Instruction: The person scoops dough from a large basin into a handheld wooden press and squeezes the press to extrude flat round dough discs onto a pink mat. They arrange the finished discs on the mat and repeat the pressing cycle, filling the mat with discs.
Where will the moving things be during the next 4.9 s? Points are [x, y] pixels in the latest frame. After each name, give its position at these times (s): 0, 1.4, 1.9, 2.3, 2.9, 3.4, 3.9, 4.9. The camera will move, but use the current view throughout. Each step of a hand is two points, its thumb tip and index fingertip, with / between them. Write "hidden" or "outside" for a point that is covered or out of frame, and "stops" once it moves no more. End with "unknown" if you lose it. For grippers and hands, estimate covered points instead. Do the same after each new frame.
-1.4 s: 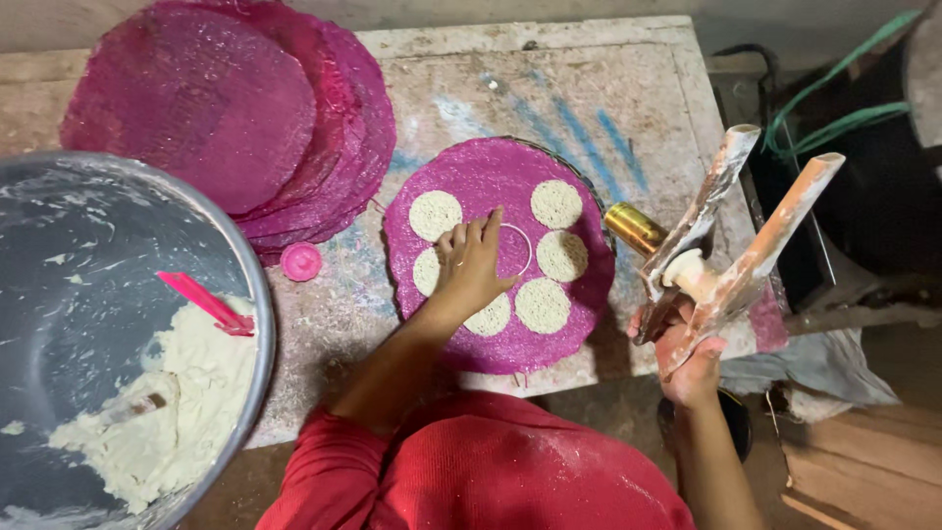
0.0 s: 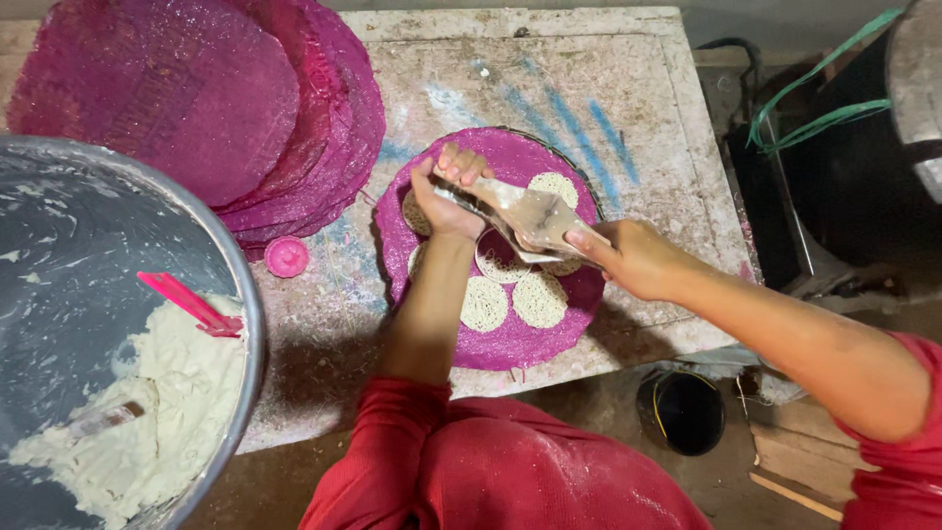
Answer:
wooden dough press with brass barrel: [533, 224] [579, 203] [683, 232] [679, 234] [516, 159] [524, 162] [548, 145] outside
white ring mold: [503, 256] [503, 256] [502, 210] [498, 200] stops
left hand: [424, 148]/[440, 164] [502, 254]/[487, 201] [504, 246]/[487, 167] [514, 212]/[488, 152] [411, 70]/[433, 103] [435, 84]/[445, 111] [473, 142]/[482, 151] outside
right hand: [571, 236]/[590, 263] [631, 254]/[595, 256] [718, 290]/[655, 282] [718, 291]/[655, 288] [553, 162]/[569, 207] [555, 162]/[579, 194] [578, 150]/[577, 184] outside/[311, 478]

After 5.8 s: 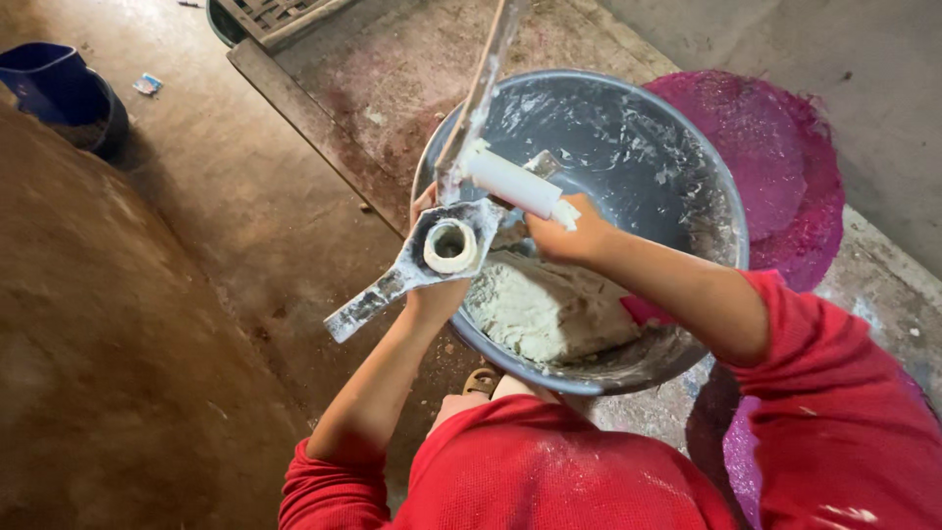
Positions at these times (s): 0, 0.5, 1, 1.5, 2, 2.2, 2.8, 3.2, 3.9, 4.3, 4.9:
wooden dough press with brass barrel: [453, 228] [451, 220] [569, 267] [548, 258] [558, 282] [530, 265] [515, 255] [505, 239] [506, 190] [415, 144] [812, 483]
flat wooden dough spatula: hidden hidden [627, 263] [639, 288] [589, 313] [598, 279] [590, 245] [558, 269] [568, 219] [540, 263] [529, 288]
left hand: [486, 227]/[459, 191] [491, 226]/[457, 173] [583, 295]/[588, 232] [571, 297]/[570, 256] [573, 313]/[580, 248] [539, 292]/[524, 215] [533, 269]/[503, 189] [527, 241]/[512, 207] [542, 187]/[524, 151] [469, 182]/[458, 157] [790, 519]/[785, 478]
right hand: [523, 227]/[524, 213] [538, 293]/[529, 288] [671, 293]/[670, 279] [747, 331]/[734, 309] [662, 347]/[648, 332] [741, 331]/[717, 310] [729, 291]/[695, 272] [628, 304]/[617, 283] [588, 252]/[584, 216] [572, 298]/[562, 255] outside

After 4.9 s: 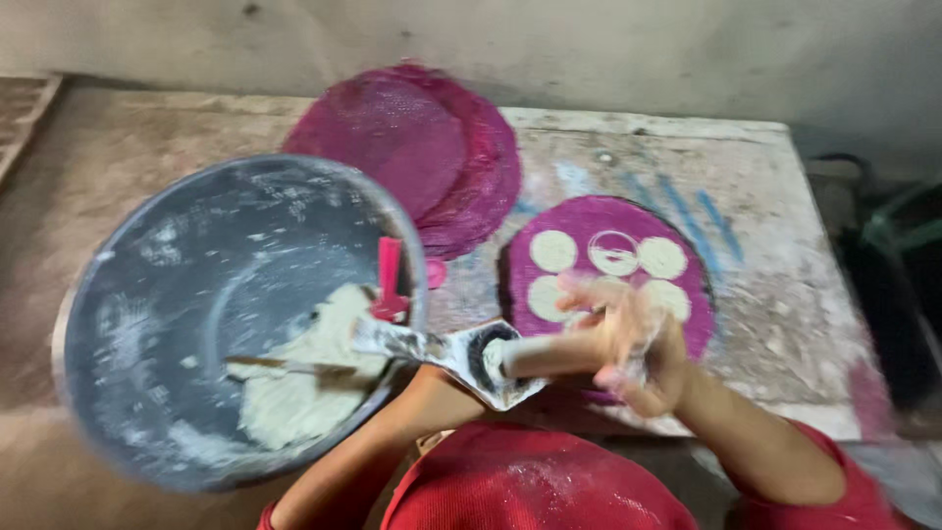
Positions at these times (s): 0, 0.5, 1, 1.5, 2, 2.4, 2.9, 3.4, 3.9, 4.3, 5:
wooden dough press with brass barrel: [508, 361] [639, 334] [686, 250] [675, 219] [651, 209] [634, 218] [650, 212] [700, 234] [798, 274] [839, 305] [791, 293]
white ring mold: [614, 252] [614, 252] [614, 252] [614, 252] [614, 252] [614, 252] [614, 252] [614, 252] [611, 250] [580, 207] [531, 287]
left hand: [536, 389]/[525, 358] [637, 370]/[646, 333] [591, 153]/[645, 120] [605, 137]/[617, 131] [597, 123]/[609, 122] [576, 133]/[589, 131] [586, 127]/[602, 124] [604, 208]/[592, 188] [622, 273]/[594, 216] [575, 214]/[553, 185] [550, 329]/[515, 299]
right hand: [609, 379]/[589, 310] [696, 380]/[703, 281] [762, 267]/[710, 304] [724, 247]/[714, 294] [688, 247]/[688, 279] [669, 249]/[668, 295] [680, 234]/[672, 267] [715, 280]/[689, 278] [800, 342]/[759, 313] [832, 379]/[793, 339] [798, 368]/[756, 316]

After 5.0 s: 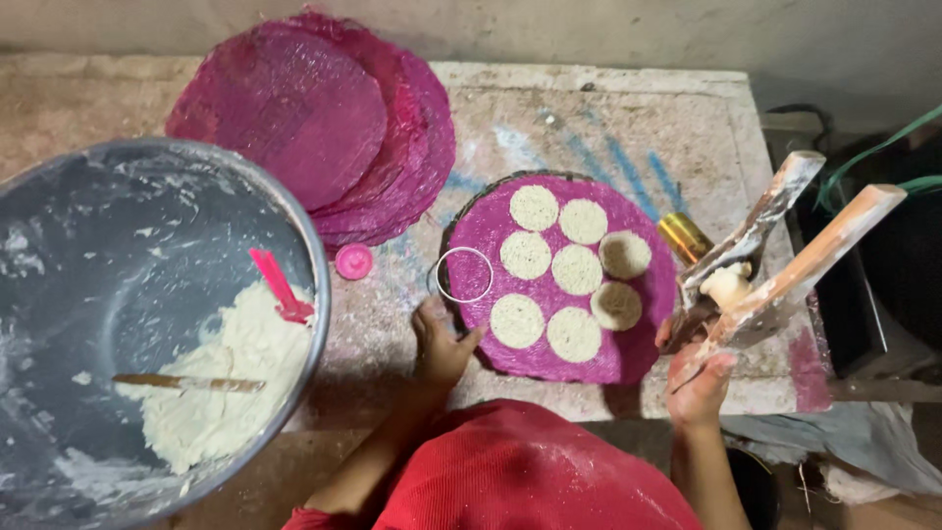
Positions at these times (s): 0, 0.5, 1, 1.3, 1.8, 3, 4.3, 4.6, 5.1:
wooden dough press with brass barrel: [736, 283] [728, 298] [583, 268] [515, 260] [492, 263] [489, 239] [694, 267] [714, 281] [459, 386]
white ring mold: [465, 274] [468, 275] [469, 283] [469, 283] [469, 283] [469, 283] [476, 215] stops
left hand: [486, 319]/[449, 287] [476, 306]/[448, 233] [464, 257]/[477, 201] [388, 183]/[424, 192] [387, 205]/[401, 218] [390, 177]/[404, 191] [488, 248]/[477, 169] [499, 232]/[483, 167] [503, 417]/[524, 326]
right hand: [736, 370]/[700, 305] [723, 385]/[689, 320] [620, 327]/[589, 332] [567, 267]/[574, 310] [528, 274]/[555, 299] [519, 254]/[535, 265] [702, 338]/[658, 324] [711, 359]/[668, 335] [539, 409]/[560, 347]

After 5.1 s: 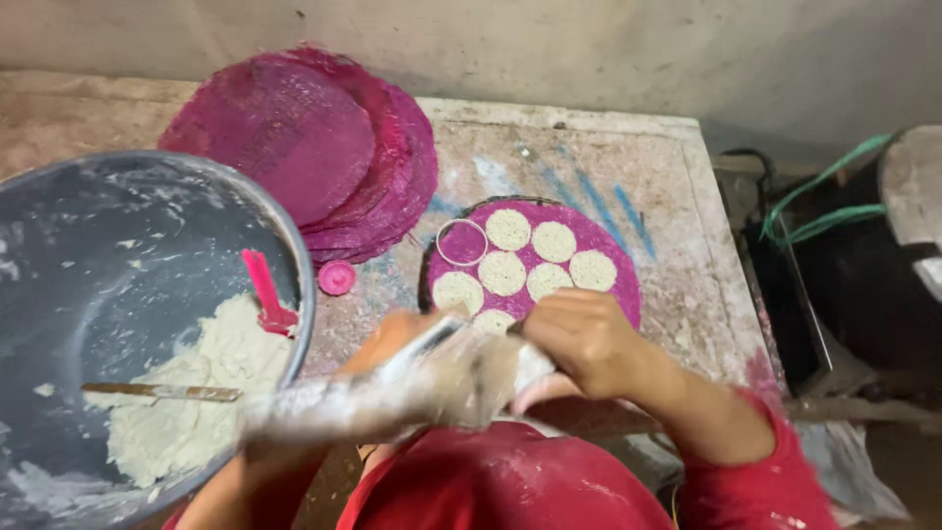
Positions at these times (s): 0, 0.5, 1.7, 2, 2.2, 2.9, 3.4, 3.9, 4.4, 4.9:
wooden dough press with brass barrel: [449, 380] outside outside outside outside outside outside outside [228, 373] [388, 427]
flat wooden dough spatula: [162, 392] [162, 392] [183, 406] [194, 358] [117, 345] [15, 404] [67, 379] [118, 379] [134, 408] [134, 408]
left hand: [490, 410]/[510, 317] outside outside outside [42, 400]/outside [53, 413]/outside outside outside [244, 438]/[252, 377] [407, 448]/[422, 413]
right hand: [524, 402]/[542, 345] [355, 523]/[384, 479] [201, 416]/[198, 405] [209, 357]/[213, 345] [125, 347]/[150, 334] [62, 393]/[6, 392] [108, 401]/[59, 384] [146, 393]/[112, 377] [255, 297]/[175, 259] [430, 453]/[408, 428]

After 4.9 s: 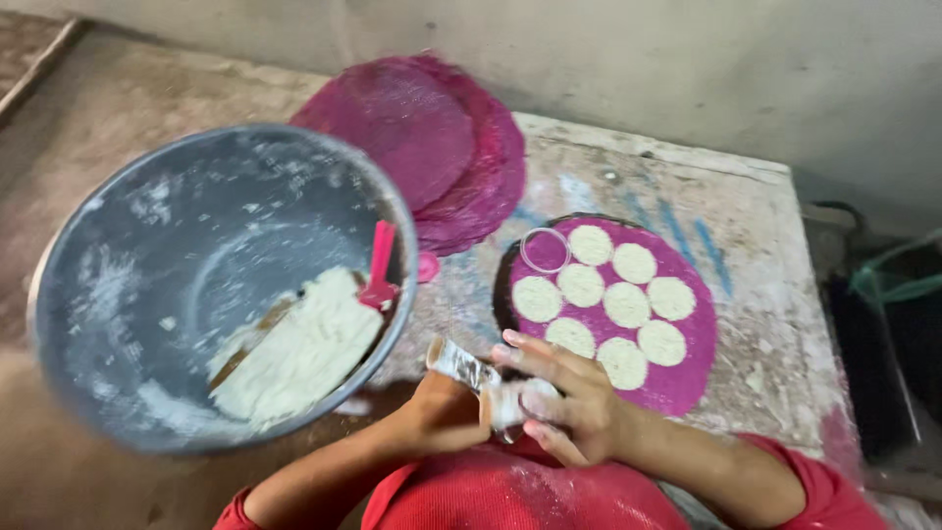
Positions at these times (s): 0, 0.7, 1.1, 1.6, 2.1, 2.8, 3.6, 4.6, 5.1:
wooden dough press with brass barrel: [497, 397] [803, 381] [735, 351] [679, 340] [579, 342] [534, 300] [543, 299] [774, 328] [760, 396]
white ring mold: [545, 250] [545, 250] [545, 250] [545, 250] [545, 250] [545, 250] [545, 250] [524, 324] [444, 343]
left hand: [509, 421]/[529, 391] [523, 269]/[525, 267] [512, 342]/[493, 304] [506, 308]/[498, 299] [493, 245]/[536, 238] [450, 235]/[461, 248] [460, 226]/[474, 240] [531, 360]/[521, 284] [460, 356]/[437, 307]
right hand: [532, 429]/[523, 399] [752, 452]/[740, 400] [712, 427]/[690, 378] [668, 408]/[650, 375] [635, 373]/[607, 405] [573, 313]/[593, 350] [576, 309]/[596, 345] [769, 390]/[729, 362] [738, 419]/[781, 445]

